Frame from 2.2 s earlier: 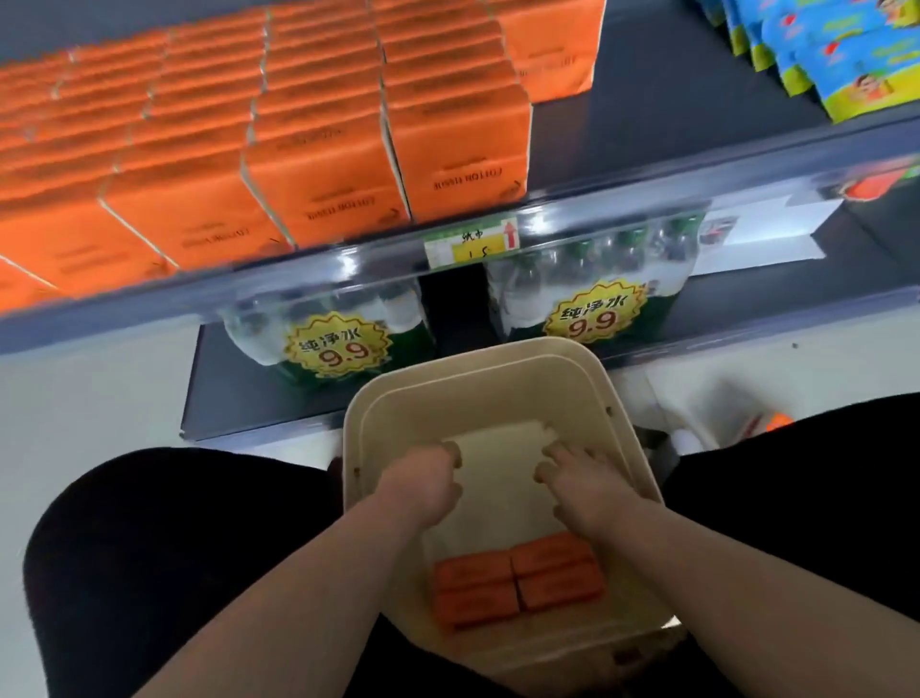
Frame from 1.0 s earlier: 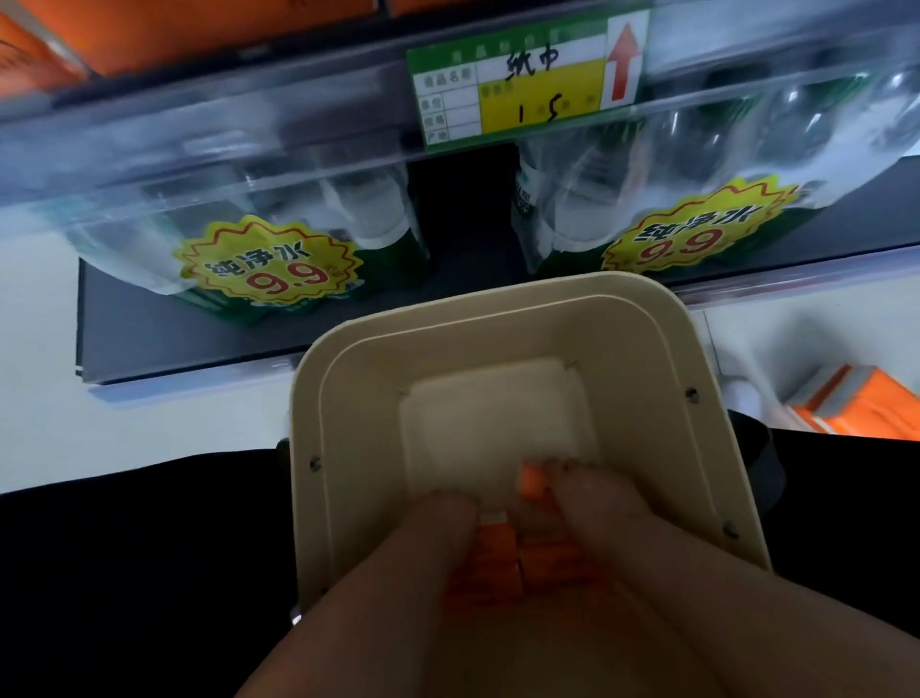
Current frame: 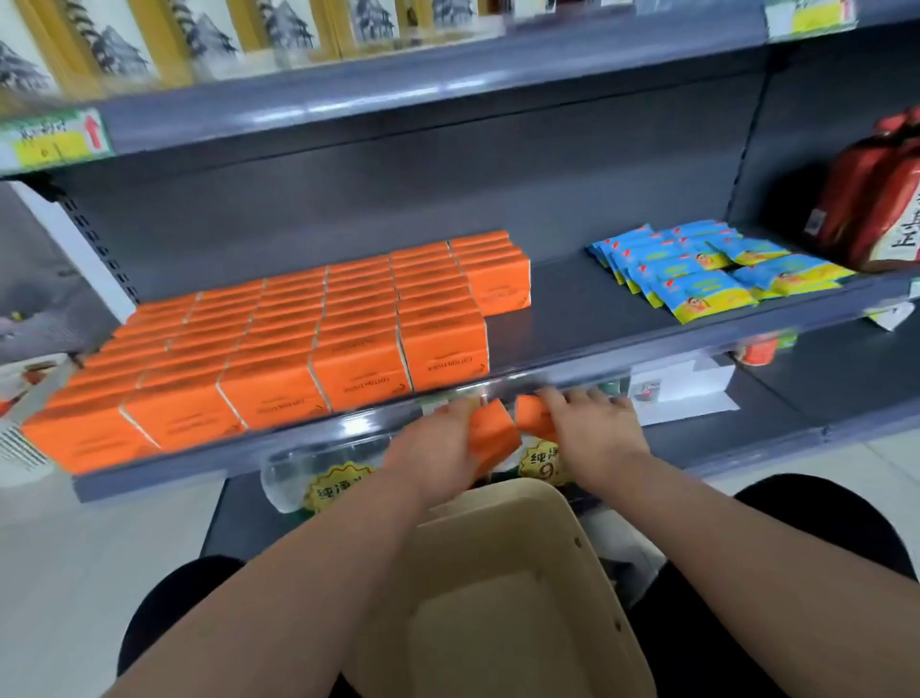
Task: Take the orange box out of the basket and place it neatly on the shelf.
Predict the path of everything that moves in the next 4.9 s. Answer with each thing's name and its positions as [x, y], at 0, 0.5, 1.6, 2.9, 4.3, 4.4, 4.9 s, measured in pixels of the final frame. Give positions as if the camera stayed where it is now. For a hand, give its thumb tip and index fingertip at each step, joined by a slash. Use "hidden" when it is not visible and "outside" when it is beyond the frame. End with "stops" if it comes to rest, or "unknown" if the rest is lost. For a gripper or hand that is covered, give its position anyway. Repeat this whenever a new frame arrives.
orange tissue pack: [487, 436] [547, 300] [512, 292] [499, 274] stops
orange tissue pack: [539, 416] [611, 300] [577, 301] [497, 301] hidden hidden hidden
orange tissue pack: outside outside outside outside outside outside [517, 639]
left hand: [483, 445]/[470, 415] [524, 302]/[521, 272] [487, 274]/[502, 257] [440, 257]/[450, 238] [461, 685]/[456, 669] [456, 687]/[455, 671] outside
right hand: [569, 425]/[545, 388] [641, 305]/[619, 275] [586, 318]/[568, 286] [516, 306]/[481, 276] outside/[524, 694] outside [528, 632]/[520, 615]

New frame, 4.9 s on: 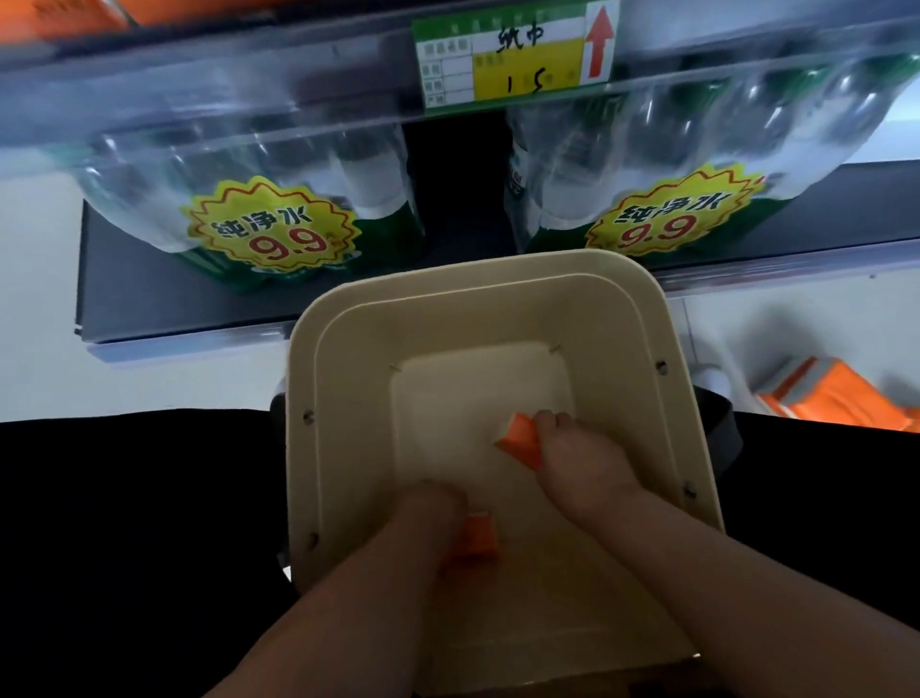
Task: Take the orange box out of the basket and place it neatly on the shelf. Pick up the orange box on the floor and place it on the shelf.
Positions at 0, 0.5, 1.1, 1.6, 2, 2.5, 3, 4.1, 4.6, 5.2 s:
orange tissue pack: [469, 537] [436, 403] [814, 33] outside outside outside stops
orange tissue pack: [525, 440] [518, 405] outside outside outside outside outside outside stops
beige plastic basket: [496, 468] [496, 468] [496, 468] [496, 468] [496, 468] [496, 468] [496, 468] [506, 503] [369, 520] [93, 582]
left hand: [450, 546]/[449, 507] [438, 426]/[416, 404] [804, 68]/outside unknown
right hand: [544, 443]/[535, 417] [535, 407]/[528, 374] outside unknown

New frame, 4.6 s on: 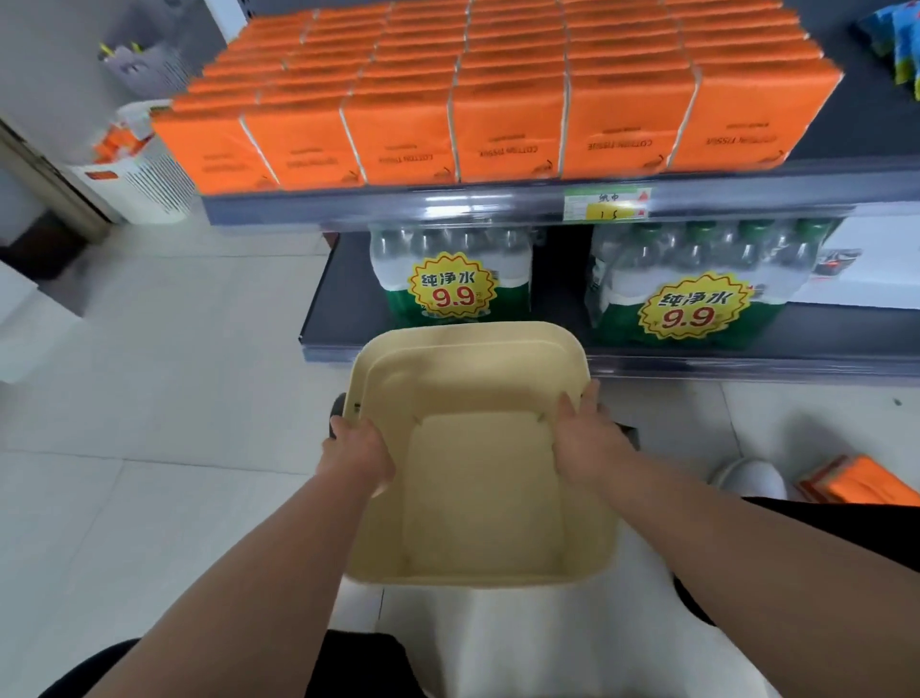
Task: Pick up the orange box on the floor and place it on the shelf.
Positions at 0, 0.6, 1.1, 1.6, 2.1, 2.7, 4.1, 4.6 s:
beige plastic basket: [479, 458] [299, 465] [375, 350] stops
orange tissue pack: hidden hidden hidden [842, 553] [842, 553] [842, 553] [805, 416] [857, 269]
orange tissue pack: hidden hidden hidden hidden [868, 591] [868, 591] [858, 447] outside
left hand: [364, 460]/[363, 431] [236, 461]/[222, 433] [556, 387]/[555, 350] [873, 354]/[877, 332] outside [907, 489]/[891, 469] [788, 403]/[815, 371] [803, 272]/[864, 230]
right hand: [570, 442]/[564, 385] [400, 422]/[387, 386] [708, 410]/[687, 385] outside outside outside [919, 456]/outside outside

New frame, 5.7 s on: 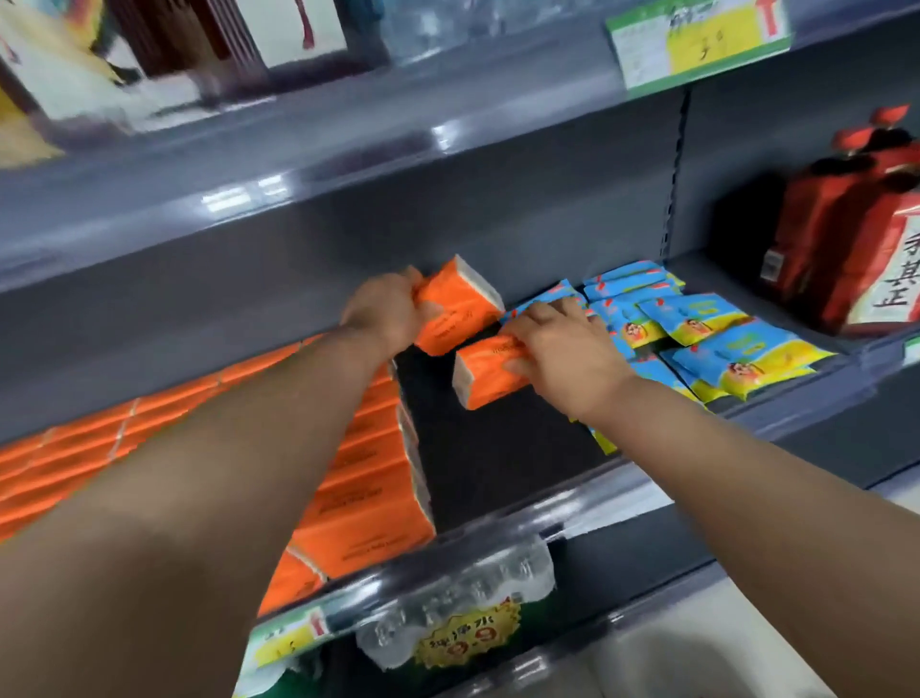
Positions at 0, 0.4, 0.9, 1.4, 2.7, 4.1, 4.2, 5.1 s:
orange tissue pack: [456, 305] [435, 321] [412, 315] stops
orange tissue pack: [492, 371] [470, 373] [433, 353] [418, 350] [423, 335] stops
orange tissue pack: outside outside outside outside outside outside outside [524, 453]
orange tissue pack: outside outside outside outside outside outside outside [663, 523]
left hand: [438, 308]/[419, 292] [430, 319]/[414, 295] [357, 291]/[362, 276] [348, 304]/[359, 295] outside/[752, 654] outside/[722, 689] outside/[726, 695] [484, 456]/[479, 390]
right hand: [503, 358]/[499, 321] [477, 354]/[474, 327] [435, 337]/[434, 312] [433, 335]/[414, 300] outside outside outside/[867, 691] [707, 531]/[678, 450]

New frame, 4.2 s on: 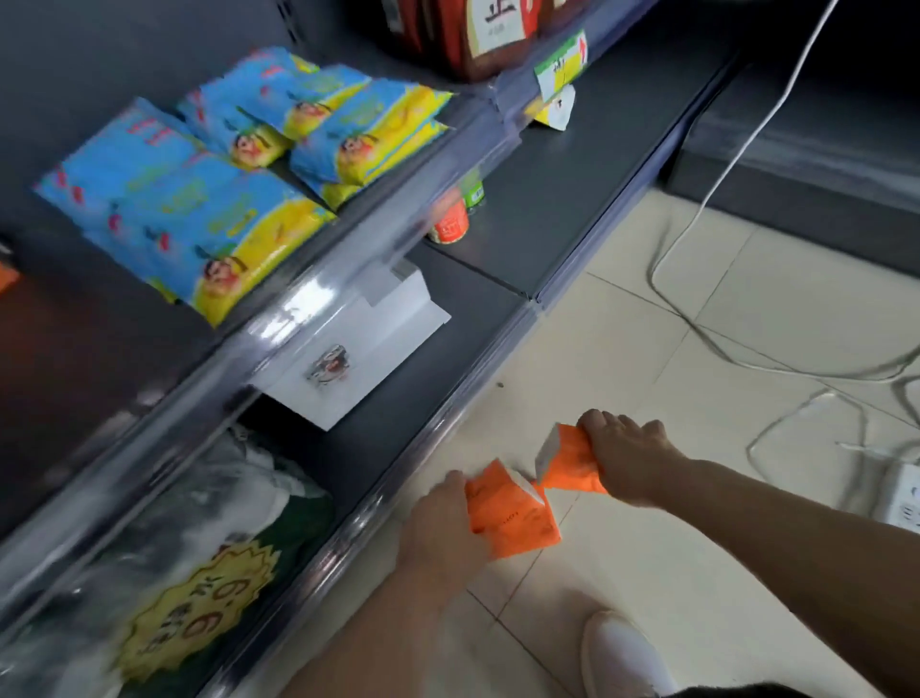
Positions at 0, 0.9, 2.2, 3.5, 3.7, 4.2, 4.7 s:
orange tissue pack: [509, 511] outside outside stops
orange tissue pack: [574, 459] outside outside hidden hidden hidden hidden
orange tissue pack: hidden [517, 516] [517, 516] [517, 516] [517, 516] [517, 516] [546, 516]
orange tissue pack: outside outside outside outside outside outside [727, 580]
left hand: [502, 531]/[476, 498] outside outside [556, 381]/[556, 346] [613, 430]/[615, 402] [646, 521]/[647, 502] [565, 519]/[562, 505]
right hand: [600, 454]/[581, 425] outside outside [814, 494]/[793, 419] [855, 633]/[836, 558] outside [736, 591]/[738, 560]

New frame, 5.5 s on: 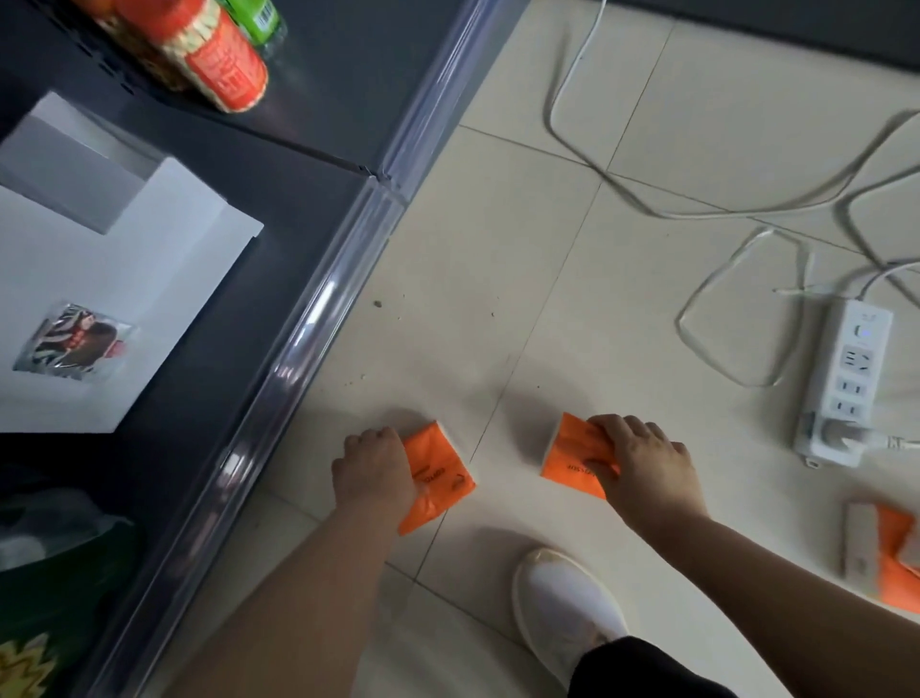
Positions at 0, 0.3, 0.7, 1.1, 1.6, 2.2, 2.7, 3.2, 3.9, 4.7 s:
orange tissue pack: [431, 475] [416, 455] [128, 562] hidden hidden hidden hidden hidden hidden hidden
orange tissue pack: [581, 456] [542, 453] [276, 636] hidden hidden hidden hidden hidden hidden hidden
left hand: [428, 480]/[394, 442] [432, 484]/[381, 442] outside unknown
right hand: [587, 450]/[588, 414] [565, 459]/[537, 413] [380, 529]/[285, 439] unknown

